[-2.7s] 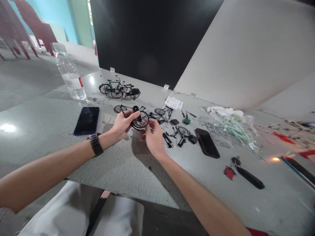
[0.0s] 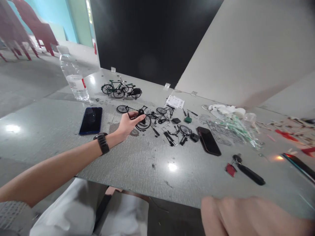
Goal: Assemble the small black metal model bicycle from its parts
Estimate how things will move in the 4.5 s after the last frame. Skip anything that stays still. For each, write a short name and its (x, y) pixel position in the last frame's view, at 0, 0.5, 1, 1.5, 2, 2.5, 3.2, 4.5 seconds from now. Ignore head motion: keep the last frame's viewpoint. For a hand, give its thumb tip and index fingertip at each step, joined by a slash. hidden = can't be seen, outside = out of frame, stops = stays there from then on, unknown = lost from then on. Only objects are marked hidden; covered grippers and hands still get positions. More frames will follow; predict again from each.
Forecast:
left hand: (146, 115)/(141, 119) (146, 114)/(141, 119) (146, 114)/(140, 120) (150, 117)/(146, 120) (151, 117)/(148, 119) (149, 114)/(138, 121) stops

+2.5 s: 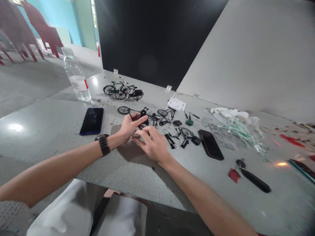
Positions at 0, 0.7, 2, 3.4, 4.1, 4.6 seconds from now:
right hand: (135, 138)/(136, 134) (136, 137)/(134, 136) (142, 139)/(138, 138) (149, 128)/(151, 127) stops

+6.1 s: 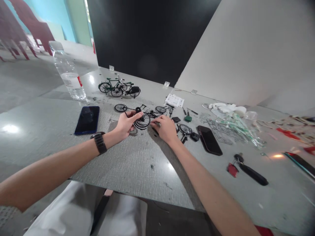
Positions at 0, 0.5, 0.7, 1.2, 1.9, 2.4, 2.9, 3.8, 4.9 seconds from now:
left hand: (144, 112)/(139, 117) (144, 113)/(140, 117) (144, 113)/(140, 117) (149, 117)/(144, 119) (150, 120)/(145, 119) (149, 117)/(145, 120) (150, 117)/(145, 120) (150, 117)/(145, 121) (149, 120)/(147, 119)
right hand: (151, 122)/(151, 123) (152, 123)/(152, 124) (156, 119)/(155, 120) (151, 118)/(150, 122) (150, 122)/(149, 123) (152, 121)/(150, 121) (147, 125)/(147, 121) (146, 125)/(148, 123) (146, 127)/(146, 116)

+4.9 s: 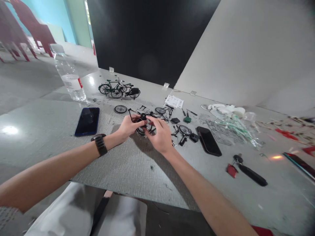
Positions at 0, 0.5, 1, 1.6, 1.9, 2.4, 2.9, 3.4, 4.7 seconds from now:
right hand: (145, 128)/(145, 117) (145, 128)/(145, 113) (145, 129)/(145, 114) (148, 127)/(146, 114) (150, 126)/(146, 114) (152, 124)/(146, 114) (145, 132)/(143, 131) (147, 129)/(142, 129) (144, 134)/(139, 126)

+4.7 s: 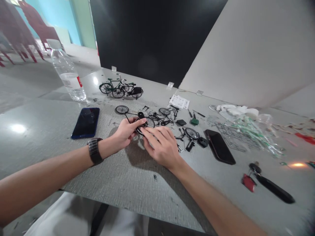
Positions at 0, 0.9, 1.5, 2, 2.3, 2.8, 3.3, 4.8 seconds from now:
right hand: (146, 138)/(141, 129) (146, 139)/(140, 129) (146, 138)/(140, 129) (146, 139)/(139, 129) (159, 131)/(155, 126) (164, 129)/(161, 128) (166, 130)/(157, 127) (170, 122)/(164, 121)

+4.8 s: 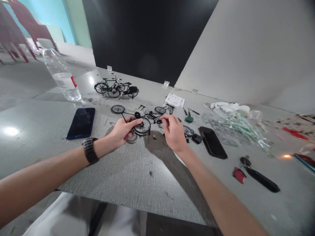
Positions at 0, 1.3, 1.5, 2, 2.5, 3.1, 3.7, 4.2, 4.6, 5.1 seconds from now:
right hand: (165, 120)/(159, 119) (152, 130)/(148, 128) (151, 131)/(148, 130) (150, 134)/(147, 134) (150, 135)/(147, 137) (150, 135)/(145, 137) (155, 132)/(151, 134) (151, 134)/(147, 136) (148, 135)/(144, 138) (150, 134)/(146, 139)

